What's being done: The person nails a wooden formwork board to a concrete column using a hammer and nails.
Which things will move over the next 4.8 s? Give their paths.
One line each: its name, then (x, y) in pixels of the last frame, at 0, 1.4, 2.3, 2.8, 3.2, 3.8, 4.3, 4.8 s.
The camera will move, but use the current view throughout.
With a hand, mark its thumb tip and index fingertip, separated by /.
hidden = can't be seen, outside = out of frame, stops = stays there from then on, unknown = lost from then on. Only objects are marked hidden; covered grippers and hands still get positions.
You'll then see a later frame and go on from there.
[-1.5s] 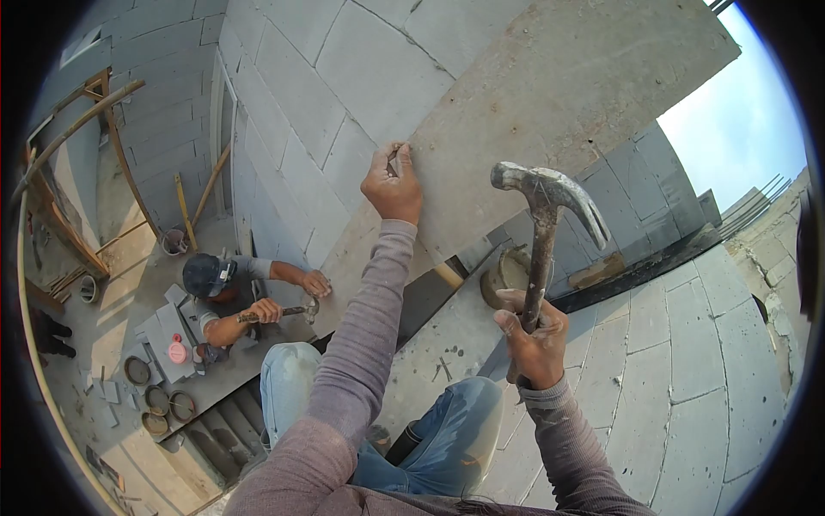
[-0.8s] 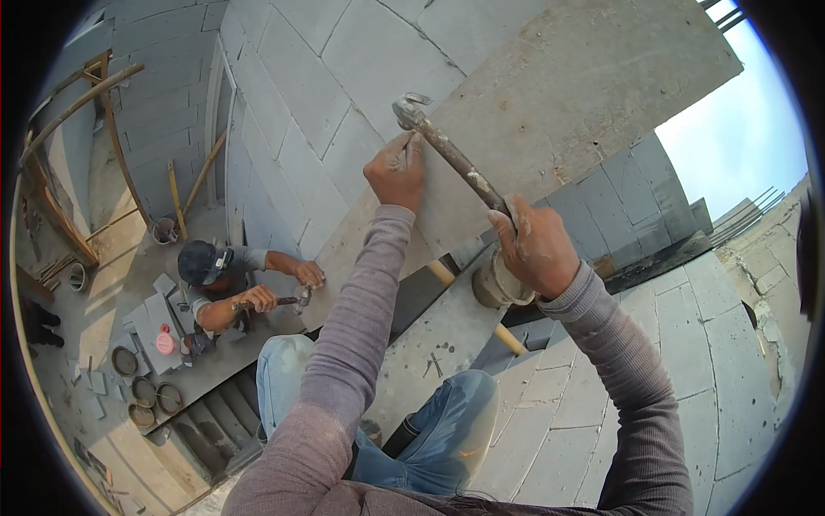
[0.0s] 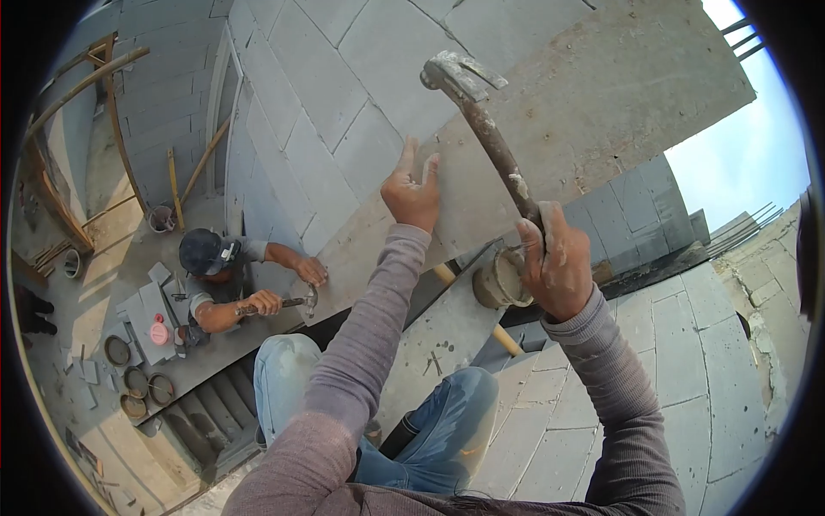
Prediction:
claw hammer with wooden handle: (498, 152) (475, 182) (420, 246) (404, 265) (431, 254) (451, 259) (434, 255) (406, 243)
steel nail: hidden hidden hidden hidden (427, 300) (348, 221) (358, 214) (365, 210)
left hand: (436, 156)/(409, 139) (442, 265)/(421, 216) (397, 257)/(437, 257) (417, 270)/(433, 272) (432, 305)/(434, 287) (357, 220)/(355, 220) (362, 212)/(361, 213) (368, 209)/(362, 206)
right hand: (518, 225)/(536, 220) (494, 232)/(509, 233) (434, 284)/(440, 276) (418, 320)/(422, 307) (434, 298)/(440, 296) (443, 311)/(450, 292) (425, 313)/(434, 300) (413, 298)/(426, 297)

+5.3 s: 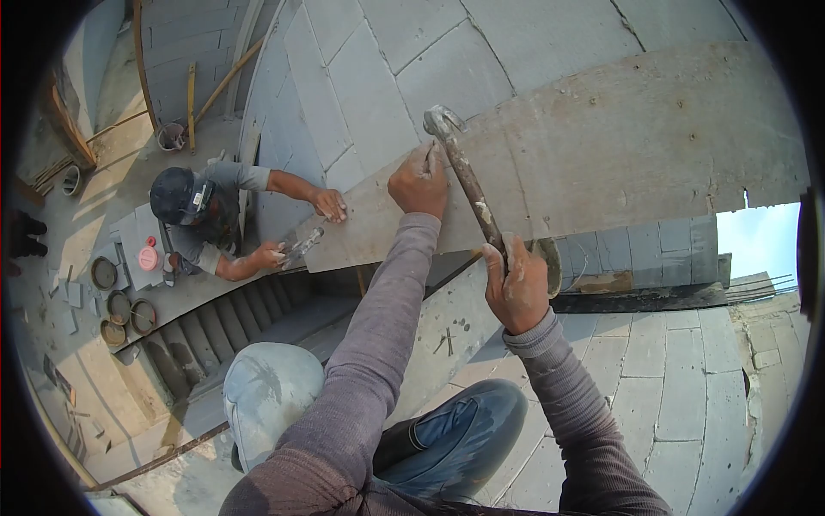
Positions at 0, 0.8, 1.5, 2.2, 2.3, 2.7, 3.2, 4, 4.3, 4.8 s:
claw hammer with wooden handle: (472, 191) (480, 205) (480, 209) (472, 204) (481, 189) (461, 196) (440, 210) (444, 213) (448, 205) (464, 315)
left hand: (434, 148)/(430, 142) (436, 156)/(432, 149) (464, 174)/(427, 146) (467, 177)/(429, 148) (464, 178)/(428, 150) (446, 210)/(420, 191) (445, 216)/(424, 197) (441, 216)/(425, 196) (442, 217)/(425, 197) (384, 305)/(383, 313)
right hand: (487, 251)/(499, 244) (486, 254)/(501, 248) (484, 266)/(497, 259) (479, 251)/(490, 248) (484, 251)/(495, 246) (466, 258)/(478, 253) (454, 265)/(465, 263) (464, 262)/(478, 261) (469, 255)/(483, 252) (504, 357)/(511, 351)

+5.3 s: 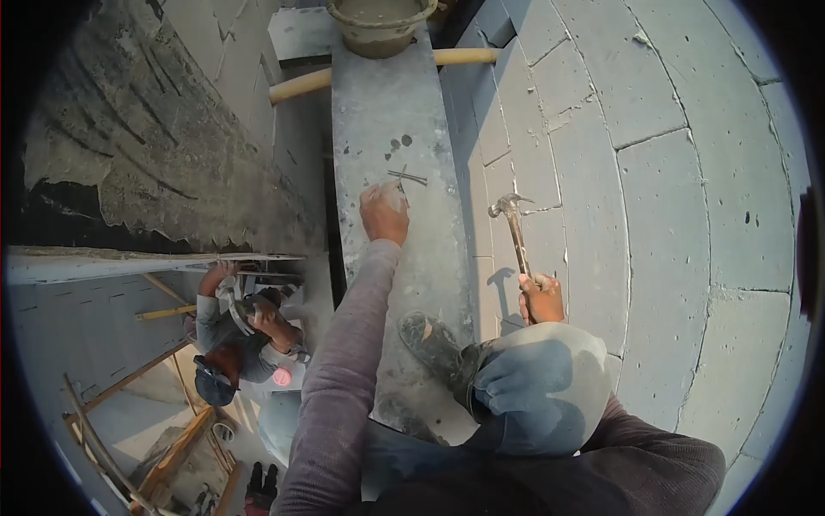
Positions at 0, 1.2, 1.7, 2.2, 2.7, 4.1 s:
claw hammer with wooden handle: (520, 249) (467, 250) (441, 260) (443, 266) (443, 266) (439, 225)
steel nail: (401, 177) (385, 201) (307, 344) (312, 356) hidden (74, 359)
left hand: (396, 198)/(393, 181) (389, 204)/(385, 199) (303, 328)/(302, 324) (307, 345)/(306, 343) (382, 209)/(373, 211) (60, 309)/(62, 294)
right hand: (521, 277)/(526, 294) (476, 281)/(480, 296) (454, 286)/(469, 285) (410, 172)/(421, 166) (420, 190)/(424, 195) (447, 252)/(457, 246)

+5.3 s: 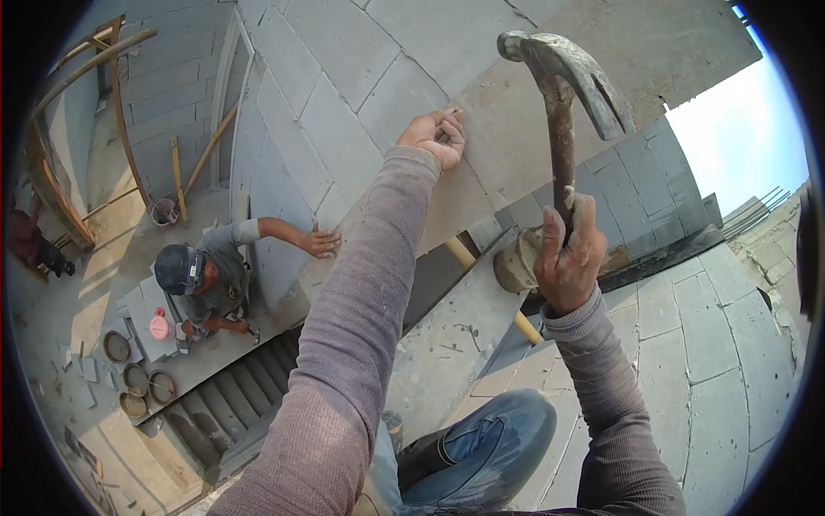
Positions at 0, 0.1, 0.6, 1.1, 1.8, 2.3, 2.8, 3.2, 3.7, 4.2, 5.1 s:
claw hammer with wooden handle: (562, 148) (519, 148) (515, 147) (503, 153) (498, 168) (487, 154) (540, 165) (483, 162) (446, 173) (465, 168) (426, 385)
right hand: (545, 210)/(559, 202) (526, 206)/(539, 199) (520, 207)/(528, 205) (515, 210)/(525, 207) (501, 218)/(513, 217) (489, 203)/(501, 200) (497, 209)/(512, 209) (480, 206)/(494, 208) (465, 221)/(483, 222) (475, 214)/(493, 213) (438, 400)/(445, 397)

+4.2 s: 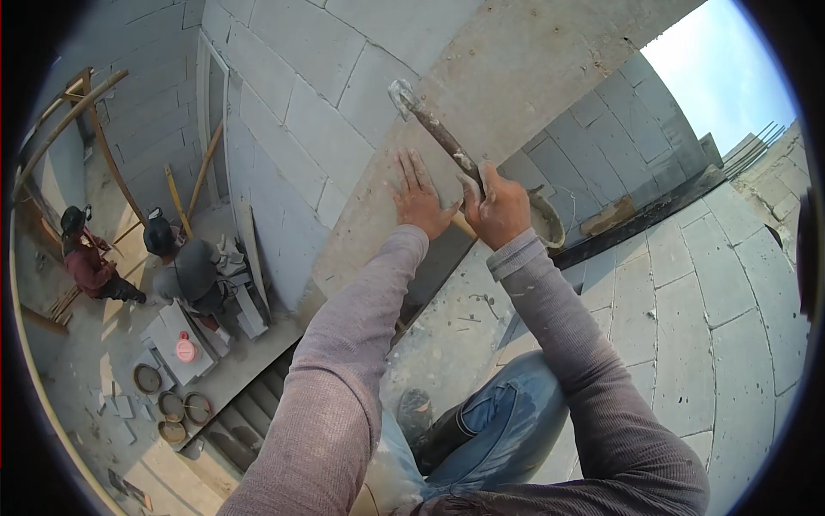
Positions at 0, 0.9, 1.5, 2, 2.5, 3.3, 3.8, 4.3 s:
claw hammer with wooden handle: (445, 141) (450, 359) (456, 365) (456, 365) (456, 365) (454, 361) (327, 321) (246, 284)
steel nail: (468, 319) (468, 319) (468, 319) (456, 308) (442, 297) (311, 384) hidden hidden
right hand: (461, 182)/(479, 178) (462, 373)/(469, 369) (476, 330)/(477, 326) (498, 311)/(499, 306) (486, 328)/(488, 329) (458, 385)/(464, 381) (314, 333)/(325, 334) (234, 286)/(236, 288)

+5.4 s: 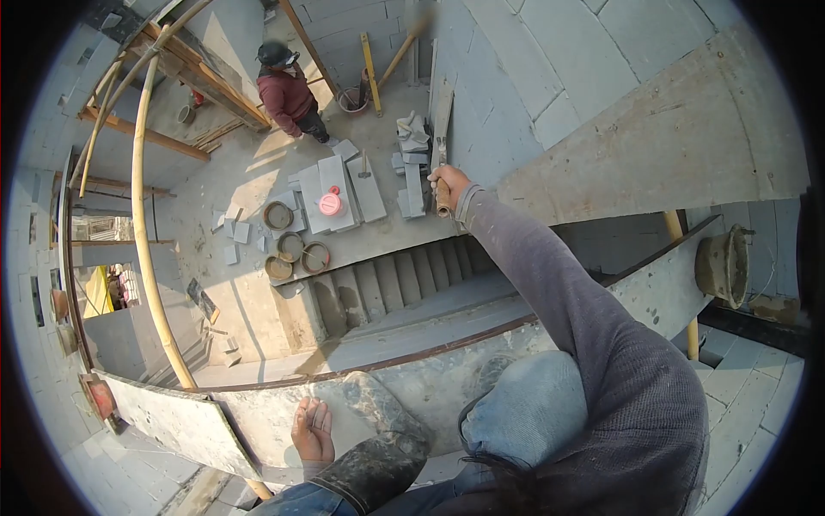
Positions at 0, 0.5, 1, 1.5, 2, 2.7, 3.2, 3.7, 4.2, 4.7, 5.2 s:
claw hammer with wooden handle: (440, 175) (434, 189) (429, 212) (431, 216) (401, 261) outside hidden hidden hidden hidden hidden
right hand: (429, 175)/(432, 178) (421, 188)/(423, 187) (413, 207)/(416, 208) (416, 212)/(419, 215) (382, 260)/(401, 247) (587, 263)/(583, 313) unknown

